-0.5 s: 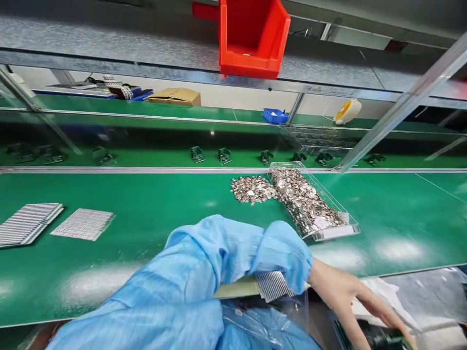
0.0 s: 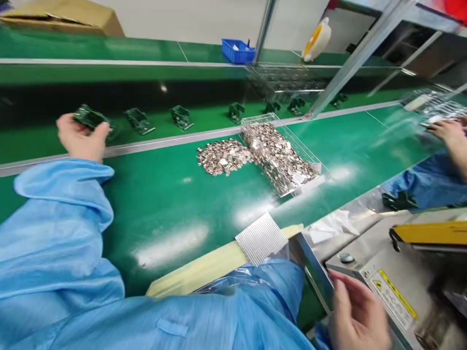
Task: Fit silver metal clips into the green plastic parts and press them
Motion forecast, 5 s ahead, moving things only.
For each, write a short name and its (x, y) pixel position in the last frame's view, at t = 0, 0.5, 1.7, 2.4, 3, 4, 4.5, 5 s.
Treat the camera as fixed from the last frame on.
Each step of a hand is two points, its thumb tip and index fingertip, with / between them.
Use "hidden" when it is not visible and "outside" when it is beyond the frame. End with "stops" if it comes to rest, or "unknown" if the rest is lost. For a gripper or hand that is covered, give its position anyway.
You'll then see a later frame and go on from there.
green plastic housing: (91, 119) (140, 137) stops
sheet of small silver pads: (261, 239) (260, 240) (247, 251) (247, 252) (247, 254) stops

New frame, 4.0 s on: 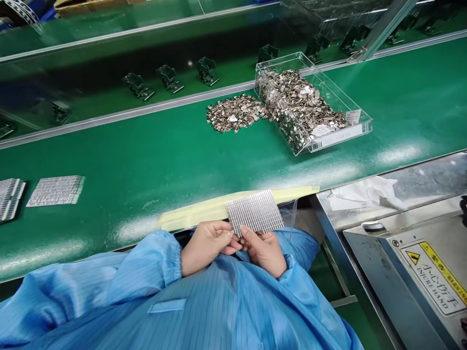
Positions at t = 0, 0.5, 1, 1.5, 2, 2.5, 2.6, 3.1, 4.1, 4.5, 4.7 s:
left hand: (244, 234)/(240, 236) (246, 236)/(237, 236) (241, 237)/(236, 236) (233, 229)/(232, 233) (238, 230)/(233, 236) (243, 233)/(234, 239) (243, 233)/(233, 238) (241, 233)/(232, 242) (145, 176)/(147, 178) (120, 161)/(123, 161) (124, 151)/(126, 151)

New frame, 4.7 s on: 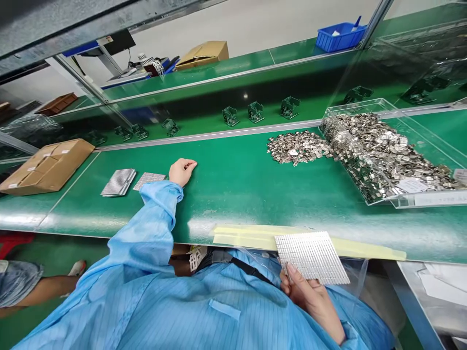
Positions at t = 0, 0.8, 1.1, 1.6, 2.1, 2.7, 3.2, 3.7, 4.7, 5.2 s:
sheet of small silver pads: (311, 258) (310, 256) (302, 259) (303, 260) (301, 260) (302, 259) (301, 261) (300, 261) (302, 256) (299, 253)
left hand: (195, 164)/(195, 164) (277, 272)/(270, 267) (288, 272)/(277, 273) (295, 276)/(279, 279) unknown
right hand: (288, 263)/(286, 271) (292, 264)/(287, 267) (286, 270)/(279, 276) (283, 268)/(276, 272) (279, 268)/(277, 279) (280, 271)/(279, 281) (280, 271)/(281, 285) (280, 271)/(281, 286) (284, 268)/(284, 272) (281, 263)/(284, 262)

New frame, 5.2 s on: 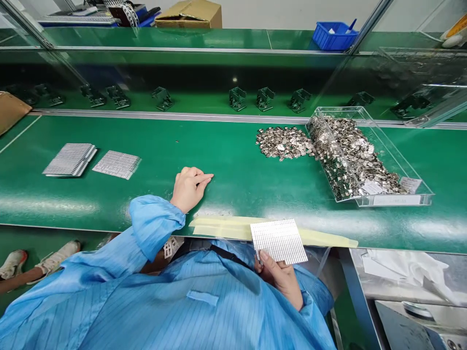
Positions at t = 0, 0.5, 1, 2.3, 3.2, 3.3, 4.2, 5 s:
sheet of small silver pads: (278, 242) (278, 241) (271, 245) (263, 246) (323, 222) (328, 220) (309, 211) (309, 211)
left hand: (208, 179)/(213, 177) (208, 198)/(214, 196) (256, 257)/(250, 259) (254, 269)/(243, 268) (244, 215)/(245, 217) (246, 215)/(246, 217) (261, 209)/(261, 211) (167, 109)/(162, 102)
right hand: (261, 252)/(263, 250) (270, 245)/(266, 244) (256, 252)/(251, 254) (244, 259)/(247, 264) (313, 233)/(303, 235) (321, 229)/(311, 240) (260, 215)/(256, 211) (251, 222)/(248, 223)

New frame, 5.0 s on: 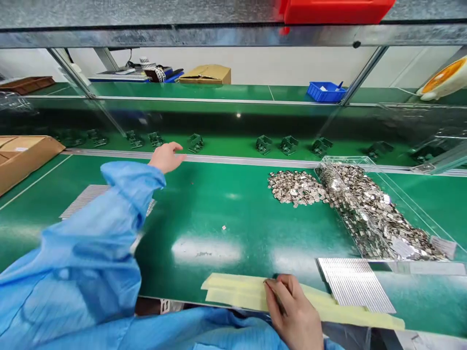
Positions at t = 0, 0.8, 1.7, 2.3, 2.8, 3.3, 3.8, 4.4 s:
green plastic housing: (195, 143) (184, 227) (170, 261) (237, 251) (254, 260) (260, 275) (256, 278) (275, 309)
silver metal clip: hidden hidden hidden hidden (313, 267) (303, 293) (289, 329) (299, 329)
left hand: (188, 157)/(183, 150) (183, 242)/(184, 213) (190, 269)/(179, 241) (249, 271)/(235, 237) (266, 282)/(250, 244) (274, 303)/(256, 262) (276, 309)/(259, 275) (285, 336)/(274, 285)
right hand: (271, 287)/(267, 286) (297, 206)/(302, 207) (305, 224)/(308, 225) (311, 234)/(306, 231) (315, 272)/(312, 265) (293, 348)/(275, 326) (292, 337)/(289, 333) (309, 335)/(307, 341)

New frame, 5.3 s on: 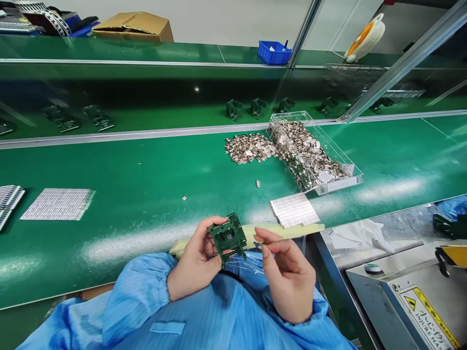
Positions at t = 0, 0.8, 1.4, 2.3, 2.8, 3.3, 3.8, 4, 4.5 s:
green plastic housing: (228, 239) (238, 246) (238, 247) (234, 253) (214, 238) (202, 229) (215, 233) (230, 235) (247, 242)
left hand: (235, 251)/(226, 223) (237, 256)/(239, 231) (232, 249)/(237, 232) (232, 252)/(233, 238) (212, 246)/(208, 224) (205, 236)/(194, 218) (212, 238)/(208, 221) (224, 243)/(223, 224) (241, 248)/(240, 228)
right hand: (262, 248)/(263, 253) (250, 249)/(247, 252) (247, 245)/(247, 249) (239, 251)/(251, 256) (256, 244)/(248, 236) (230, 228)/(228, 225) (238, 231)/(236, 235) (244, 240)/(243, 242) (249, 242)/(246, 240)

